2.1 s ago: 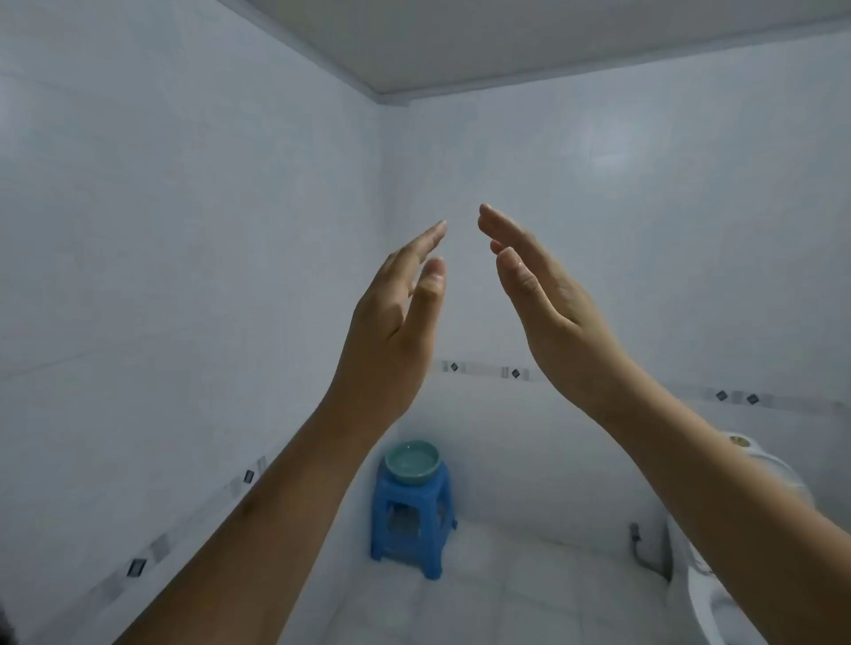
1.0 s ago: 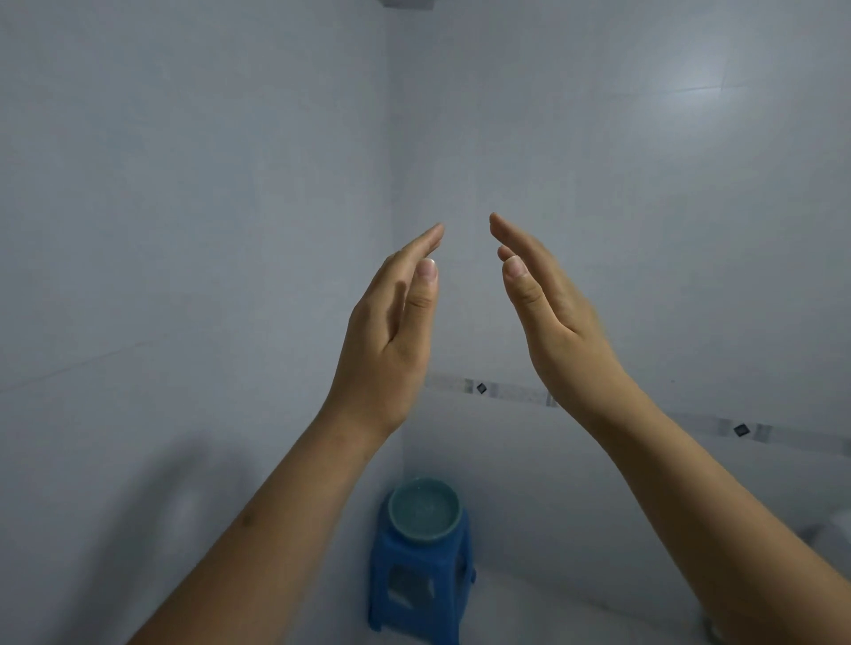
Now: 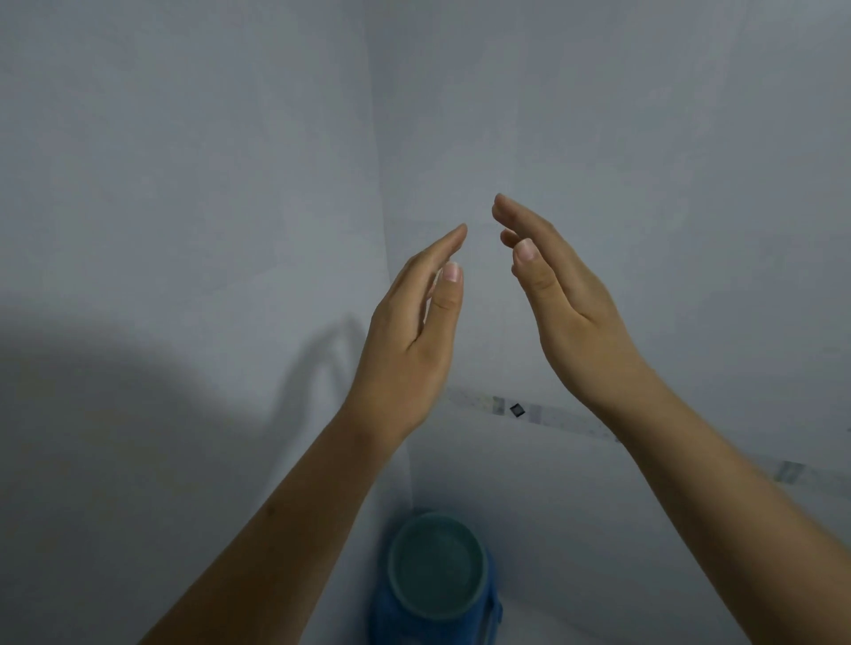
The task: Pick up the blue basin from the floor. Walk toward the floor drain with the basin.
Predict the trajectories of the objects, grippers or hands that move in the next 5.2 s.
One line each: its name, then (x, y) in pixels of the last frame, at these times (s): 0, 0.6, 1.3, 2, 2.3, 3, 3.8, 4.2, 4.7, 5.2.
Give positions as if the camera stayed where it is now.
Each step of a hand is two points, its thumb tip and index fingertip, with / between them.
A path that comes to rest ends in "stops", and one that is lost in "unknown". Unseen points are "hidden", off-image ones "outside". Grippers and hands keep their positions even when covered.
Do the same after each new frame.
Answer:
round teal plastic basin: (437, 565) (437, 565) (437, 565) (437, 565) (440, 564) (441, 563) (466, 473) (489, 431) (526, 435) (661, 574)
left hand: (448, 263)/(459, 227) (392, 245)/(403, 231) (420, 332)/(427, 328) (419, 510)/(415, 513) (402, 532)/(395, 540) (407, 526)/(395, 538) (429, 425)/(410, 432) (445, 381)/(424, 386) (482, 369)/(461, 380) (605, 450)/(570, 456)
right hand: (516, 239)/(500, 199) (419, 242)/(423, 225) (442, 322)/(442, 316) (472, 501)/(480, 501) (477, 547)/(492, 554) (488, 552)/(489, 571) (529, 452)/(533, 473) (558, 406)/(557, 430) (614, 419)/(607, 442) outside

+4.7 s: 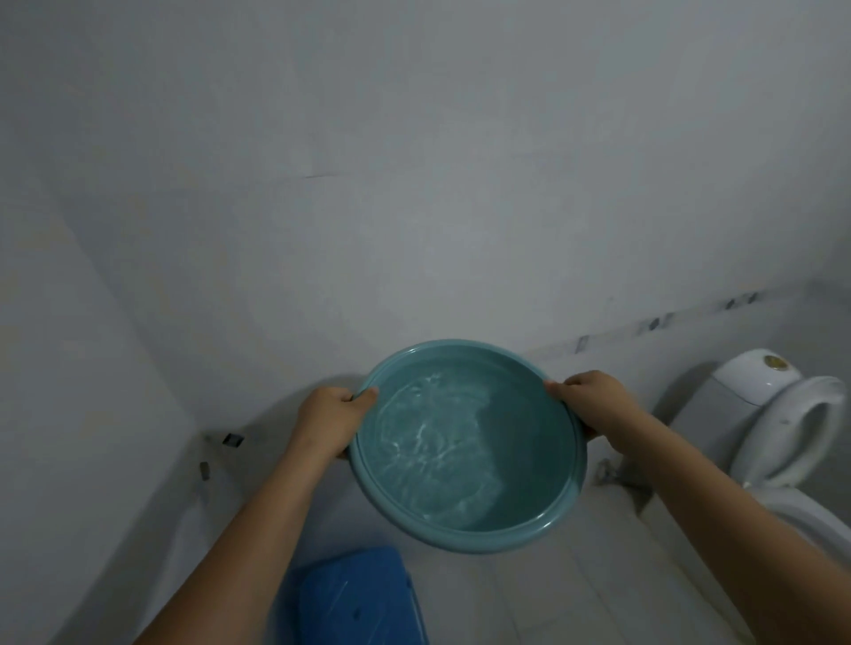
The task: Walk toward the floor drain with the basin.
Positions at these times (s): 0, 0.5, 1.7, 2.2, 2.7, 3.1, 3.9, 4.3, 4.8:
round teal plastic basin: (468, 446) (757, 555) hidden hidden hidden hidden hidden hidden hidden
left hand: (375, 389)/(357, 420) (581, 428)/(557, 456) unknown
right hand: (547, 382)/(552, 410) (837, 476)/(841, 513) unknown

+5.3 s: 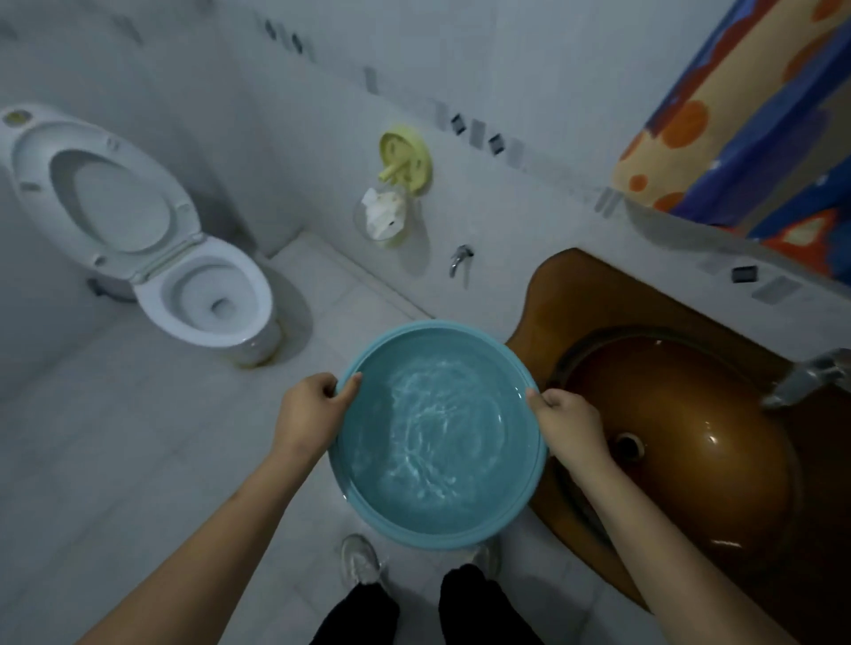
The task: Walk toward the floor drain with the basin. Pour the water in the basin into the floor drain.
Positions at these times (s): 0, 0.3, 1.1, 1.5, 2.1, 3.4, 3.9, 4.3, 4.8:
round teal plastic basin: (439, 434) (378, 438) (379, 449) (394, 449) (397, 404) (397, 383) stops
left hand: (351, 376)/(321, 408) (301, 403)/(281, 438) (334, 440)/(328, 459) (358, 437)/(353, 453) (362, 401)/(361, 405) (365, 383)/(361, 385) stops
right hand: (520, 386)/(535, 419) (453, 389)/(467, 413) (415, 419)/(422, 435) (422, 422)/(431, 434) (424, 385)/(431, 392) (422, 374)/(428, 375) stops

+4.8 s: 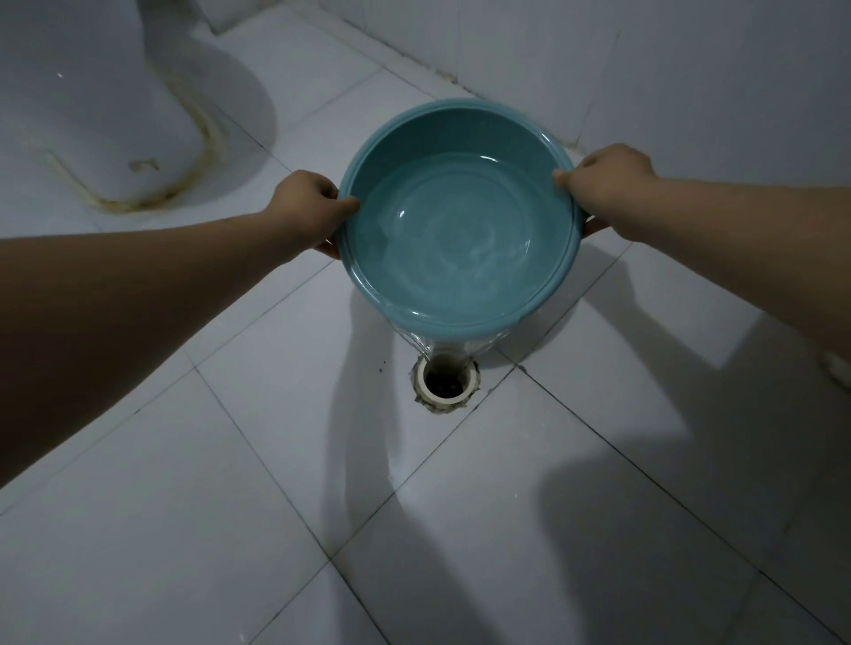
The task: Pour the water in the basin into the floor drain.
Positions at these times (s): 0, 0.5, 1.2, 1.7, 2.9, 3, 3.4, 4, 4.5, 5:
round teal plastic basin: (459, 217) (459, 208) (465, 187) (463, 168) (466, 172) (465, 175) (464, 178) (463, 190) (464, 206) (461, 227)
left hand: (351, 205)/(345, 218) (349, 196)/(343, 212) (344, 174)/(336, 191) (338, 155)/(330, 173) (341, 160)/(333, 180) (340, 161)/(331, 181) (340, 165)/(336, 182) (340, 182)/(334, 200) (345, 198)/(341, 215) (346, 218)/(341, 235)
right hand: (552, 176)/(561, 193) (558, 164)/(567, 182) (571, 136)/(577, 156) (577, 112)/(582, 136) (583, 112)/(590, 137) (581, 114)/(590, 139) (578, 121)/(587, 147) (575, 137)/(584, 162) (573, 158)/(581, 181) (564, 181)/(575, 203)

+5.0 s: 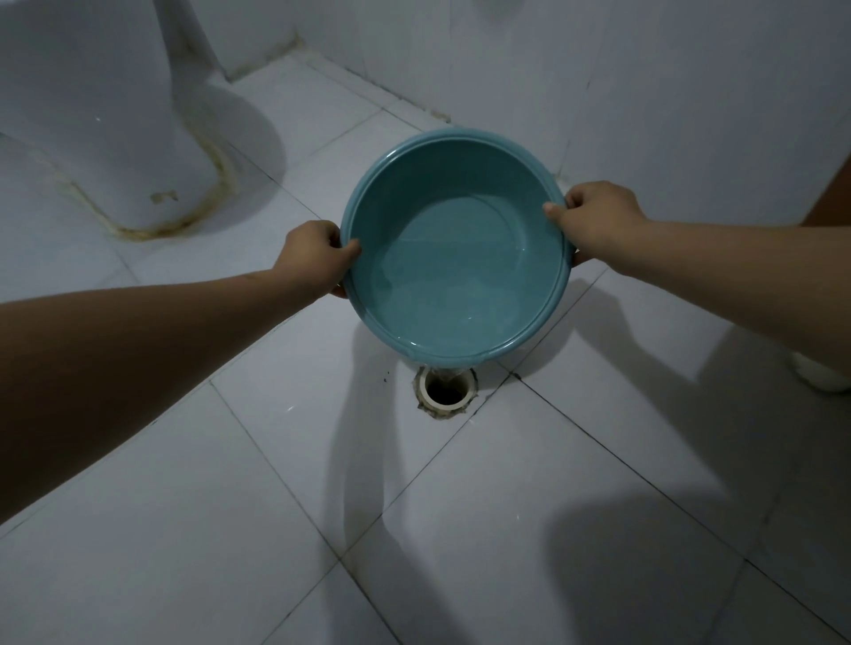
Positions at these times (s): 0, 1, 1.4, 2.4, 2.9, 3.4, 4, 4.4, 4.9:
round teal plastic basin: (457, 246) (460, 259) (462, 261) (463, 259) (462, 258) (461, 263) (458, 269) stops
left hand: (355, 240)/(351, 255) (361, 255)/(354, 272) (363, 255)/(358, 272) (366, 255)/(358, 272) (367, 255)/(358, 270) (368, 262)/(357, 275) (369, 270)/(358, 282) (368, 270)/(357, 282) (366, 276)/(354, 286)
right hand: (545, 205)/(556, 225) (547, 217)/(561, 238) (548, 220)/(563, 241) (550, 224)/(565, 244) (551, 226)/(568, 245) (549, 234)/(567, 254) (545, 244)/(564, 262) (546, 245)/(562, 264) (542, 268)/(563, 272)

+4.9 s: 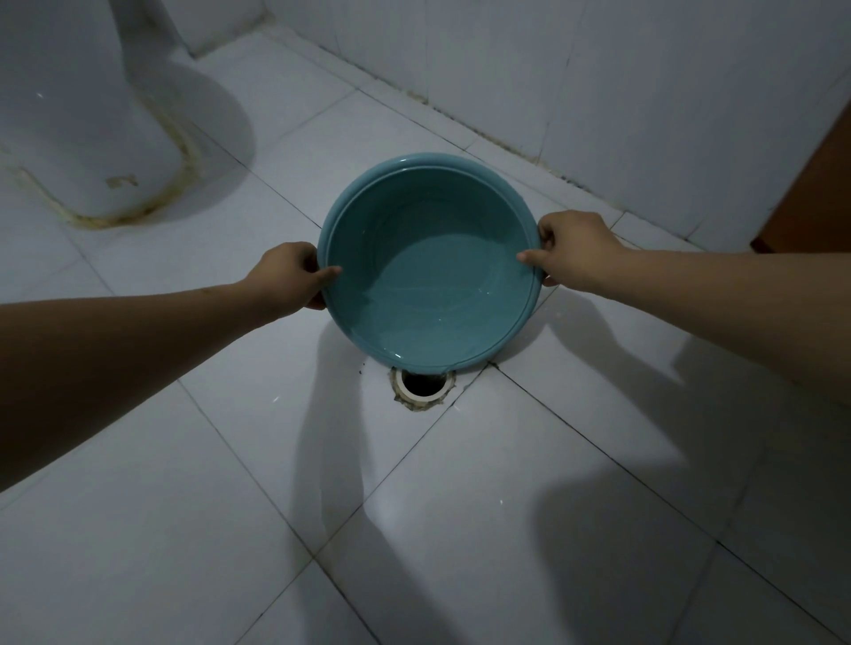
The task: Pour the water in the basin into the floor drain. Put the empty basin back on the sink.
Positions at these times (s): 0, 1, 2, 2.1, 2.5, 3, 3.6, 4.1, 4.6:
round teal plastic basin: (431, 262) (427, 275) (421, 310) (423, 313) (424, 321) (421, 297) (428, 317) (419, 296) (397, 217)
left hand: (337, 265)/(325, 275) (338, 292)/(327, 296) (319, 358)/(295, 381) (317, 364)/(294, 383) (319, 377)/(298, 383) (323, 334)/(299, 352) (319, 290)/(322, 338) (314, 263)/(320, 310) (248, 178)/(244, 250)
right hand: (519, 255)/(540, 258) (520, 265)/(536, 269) (529, 310)/(546, 313) (533, 317)/(550, 323) (537, 330)/(554, 339) (532, 283)/(531, 288) (535, 253)/(524, 271) (528, 244)/(518, 263) (569, 165)/(543, 191)

